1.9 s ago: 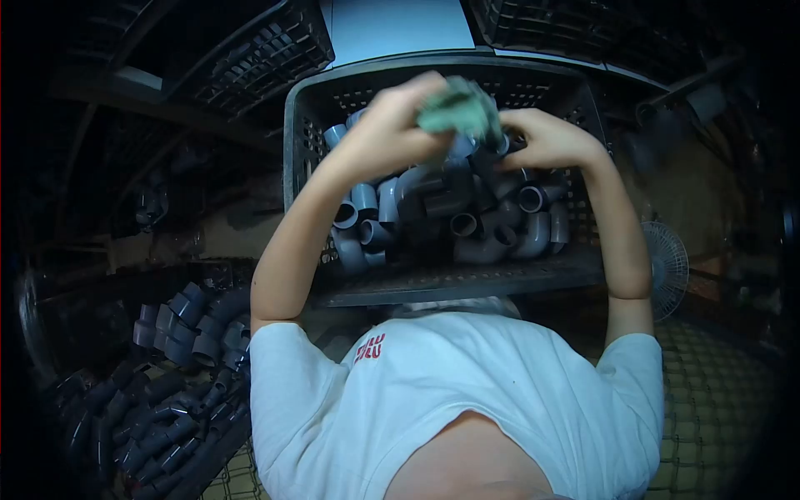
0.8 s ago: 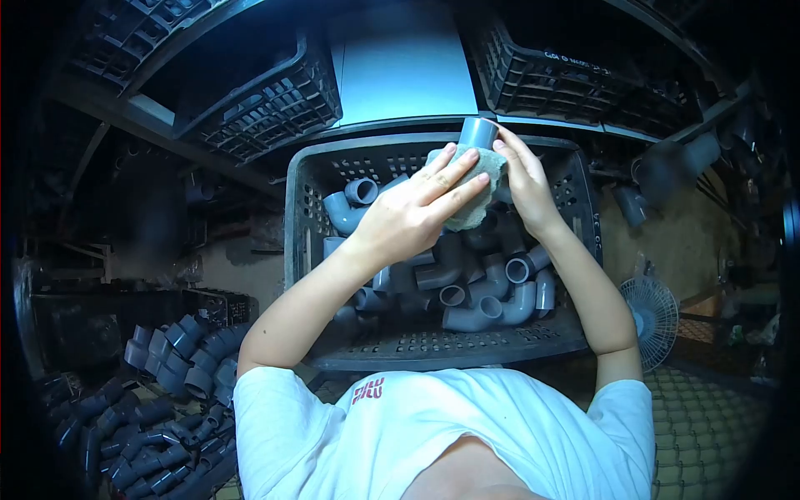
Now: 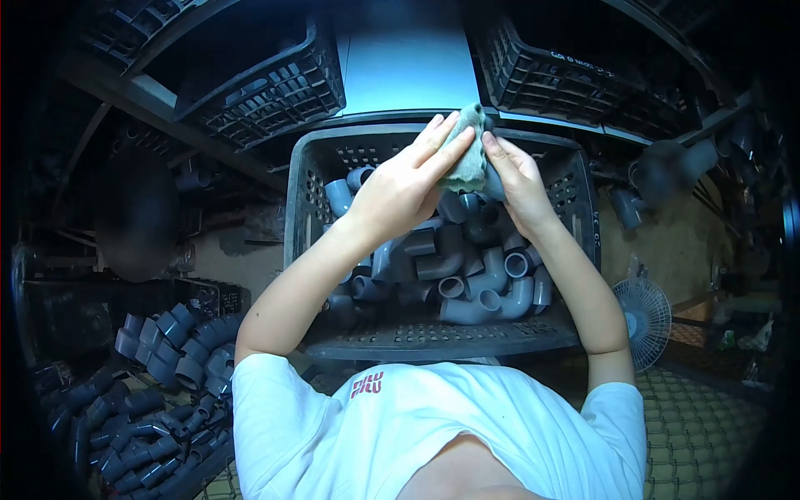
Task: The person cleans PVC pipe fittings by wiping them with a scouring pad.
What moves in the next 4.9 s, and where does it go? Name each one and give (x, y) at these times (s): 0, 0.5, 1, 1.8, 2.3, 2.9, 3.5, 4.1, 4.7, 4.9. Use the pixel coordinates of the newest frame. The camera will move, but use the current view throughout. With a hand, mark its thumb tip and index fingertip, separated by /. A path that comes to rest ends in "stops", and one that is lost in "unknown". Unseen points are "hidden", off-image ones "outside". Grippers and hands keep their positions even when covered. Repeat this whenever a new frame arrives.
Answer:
green scouring pad: (465, 150) (485, 167) (481, 167) (458, 146) (469, 177) (487, 191) (466, 163) (469, 158) (464, 159) (481, 184)
gray PVC elbow fitting: (489, 169) (497, 129) (485, 132) (492, 144) (464, 141) (472, 156) (488, 148) (485, 155) (488, 152) (469, 156)
left hand: (425, 176)/(473, 133) (466, 205)/(500, 179) (468, 213)/(503, 192) (417, 165)/(460, 138) (459, 201)/(473, 148) (453, 222)/(495, 176) (443, 197)/(470, 145) (438, 175)/(481, 148) (440, 183)/(479, 151) (447, 212)/(494, 166)
right hand: (492, 134)/(465, 140) (523, 120)/(485, 130) (516, 116)/(474, 142) (510, 126)/(473, 134) (484, 156)/(458, 144) (521, 148)/(466, 148) (515, 127)/(452, 152) (511, 126)/(462, 138) (510, 132)/(475, 119) (492, 136)/(469, 124)

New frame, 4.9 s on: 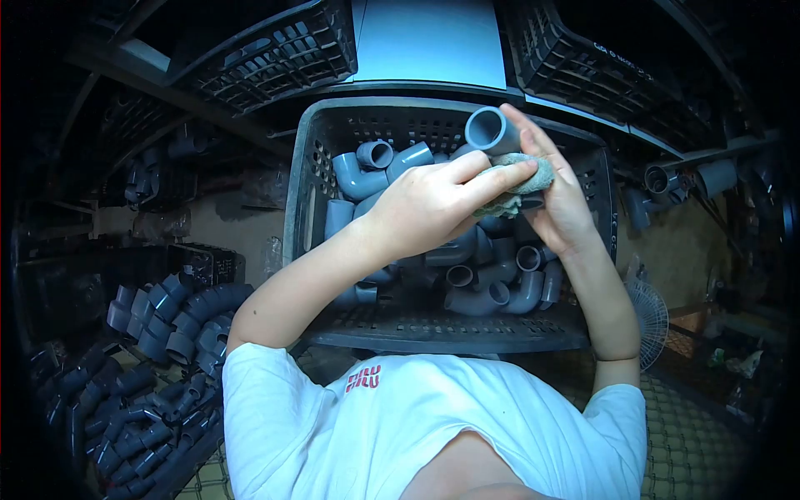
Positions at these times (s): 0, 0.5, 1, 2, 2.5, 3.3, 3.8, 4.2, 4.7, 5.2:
green scouring pad: (515, 180) (502, 158) (505, 162) (493, 89) (510, 57) (497, 79) (486, 83) (481, 75) (478, 63) (484, 67)
gray PVC elbow fitting: (502, 145) (517, 132) (520, 125) (480, 59) (512, 43) (502, 50) (502, 57) (504, 53) (496, 98) (517, 76)
left hand: (471, 205)/(535, 164) (468, 177)/(520, 145) (473, 174)/(521, 138) (462, 109)/(500, 68) (483, 71)/(512, 44) (462, 97)/(514, 59) (459, 100)/(497, 62) (454, 95)/(493, 56) (472, 87)/(492, 37) (471, 90)/(492, 40)
right hand: (533, 127)/(504, 108) (547, 103)/(494, 111) (564, 98)/(505, 111) (522, 42)/(477, 53) (547, 38)/(505, 46) (525, 38)/(482, 58) (492, 93)/(488, 60) (491, 90)/(486, 65) (503, 72)/(475, 84) (531, 36)/(489, 57)

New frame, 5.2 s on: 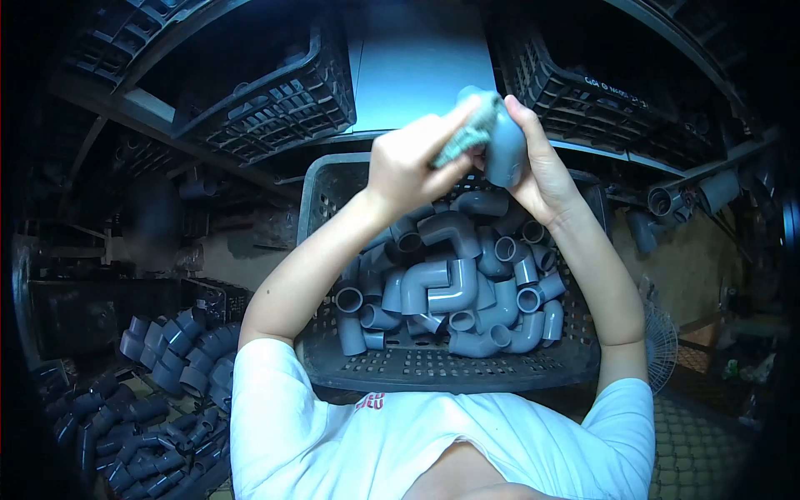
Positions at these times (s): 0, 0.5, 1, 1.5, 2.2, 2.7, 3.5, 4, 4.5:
green scouring pad: (470, 127) (506, 173) (492, 149) (497, 160) (478, 146) (466, 128) (468, 131) (505, 184) (498, 157)
gray PVC elbow fitting: (502, 135) (497, 121) (494, 129) (492, 120) (498, 119) (505, 116) (507, 118) (508, 122) (498, 111)
left hand: (459, 151)/(476, 98) (480, 199)/(525, 160) (470, 171)/(504, 126) (471, 181)/(514, 144) (455, 166)/(496, 131) (443, 149)/(478, 108) (452, 148)/(477, 111) (479, 195)/(526, 179) (481, 179)/(520, 147)
right hand: (513, 92)/(475, 114) (522, 100)/(480, 117) (521, 98)/(483, 117) (522, 97)/(486, 113) (518, 101)/(479, 113) (520, 113)/(484, 123) (520, 109)/(488, 102) (533, 114)/(480, 118) (514, 112)/(470, 115)

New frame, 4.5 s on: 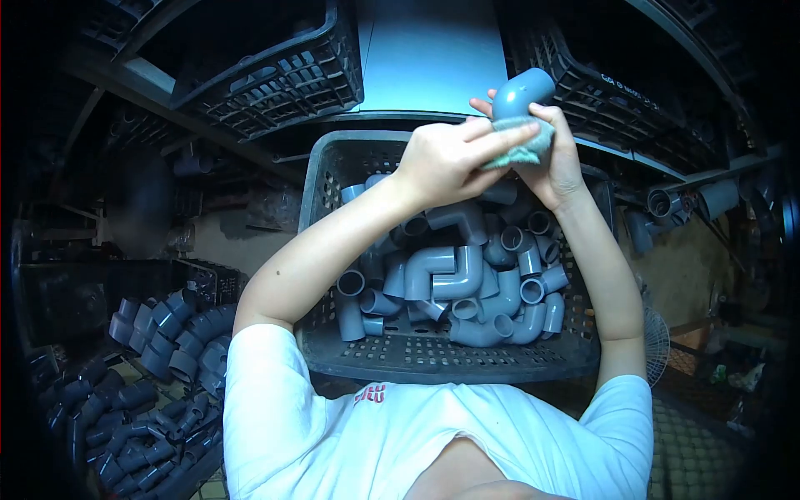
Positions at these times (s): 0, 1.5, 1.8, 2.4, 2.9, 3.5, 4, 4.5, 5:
green scouring pad: (519, 142) (459, 100) (449, 128) hidden hidden (480, 72) (505, 121) (513, 144) (505, 122)
gray PVC elbow fitting: (519, 97) (476, 125) (493, 97) (452, 62) (456, 69) stops
gray PVC elbow fitting: (462, 216) (462, 216) (462, 216) (462, 216) (462, 216) (504, 144) (527, 131) (513, 153) (522, 155)
left hand: (499, 164)/(543, 134) (467, 104)/(438, 112) (445, 128)/(423, 132) (452, 183)/(432, 178) (435, 188)/(417, 183) (452, 92)/(472, 49) (476, 146)/(520, 113) (482, 165)/(530, 140) (470, 144)/(514, 110)
right hand: (537, 100)/(489, 99) (503, 135)/(479, 98) (512, 113)/(510, 73) (471, 70)/(456, 52) (440, 111)/(442, 106) (510, 131)/(491, 125) (541, 117)/(503, 119) (534, 129)/(494, 134) (543, 115)/(499, 137)

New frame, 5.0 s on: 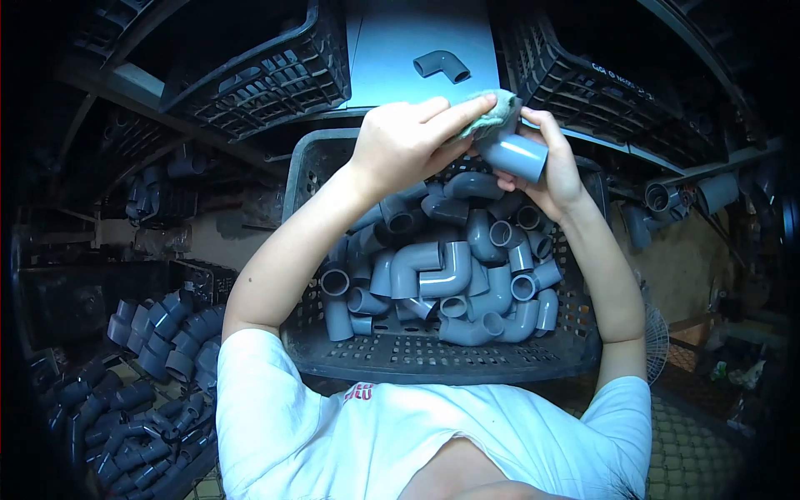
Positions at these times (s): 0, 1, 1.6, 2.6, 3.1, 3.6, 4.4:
green scouring pad: (488, 114) (499, 126) (510, 151) (498, 132) (480, 118) (512, 145) (513, 145)
gray PVC elbow fitting: (508, 147) (503, 105) (503, 106) (508, 146) (505, 156) (513, 129) (499, 119)
left hand: (453, 138)/(496, 100) (471, 144)/(512, 110) (477, 167)/(524, 145) (476, 138)/(504, 114) (456, 124)/(483, 100) (477, 160)/(513, 128) (487, 165)/(528, 130)
right hand: (528, 105)/(484, 130) (535, 99)/(494, 104) (520, 108)/(498, 111) (531, 111)/(486, 123) (521, 119)/(475, 134) (537, 99)/(494, 107) (539, 97)/(483, 108)

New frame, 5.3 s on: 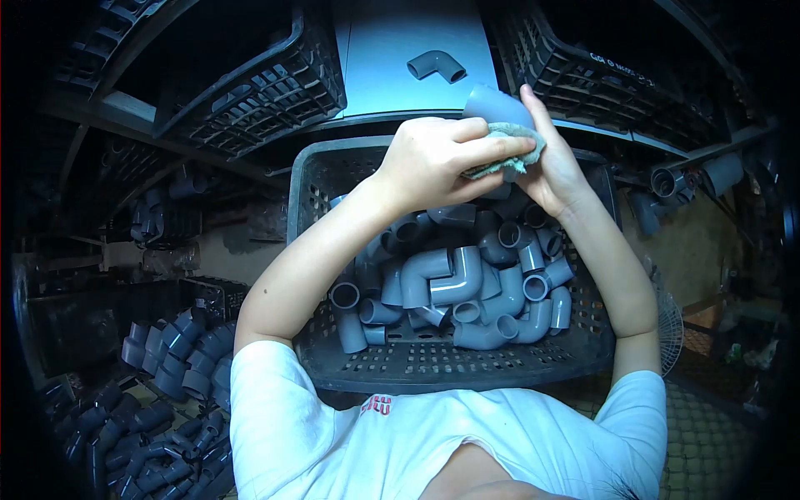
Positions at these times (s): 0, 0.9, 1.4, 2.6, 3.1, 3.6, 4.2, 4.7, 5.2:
green scouring pad: (508, 149) (502, 157) (513, 159) (517, 159) (485, 122) (470, 101) (468, 111) (386, 72) (365, 58)
gray PVC elbow fitting: (502, 117) (526, 130) (538, 132) (518, 146) (508, 131) (508, 119) (507, 119) (468, 80) (429, 57)
left hand: (491, 168)/(536, 147) (485, 171)/(529, 148) (484, 179)/(534, 154) (493, 182)/(539, 158) (467, 146)/(513, 119) (443, 128)/(479, 85) (459, 131)/(476, 87) (382, 71)/(386, 53) (375, 72)/(354, 48)
right hand: (534, 87)/(485, 104) (538, 98)/(499, 105) (539, 112)/(504, 120) (516, 120)/(480, 133) (530, 88)/(488, 98) (491, 120)/(489, 95) (490, 135)/(513, 86) (479, 103)/(471, 58) (436, 68)/(422, 40)

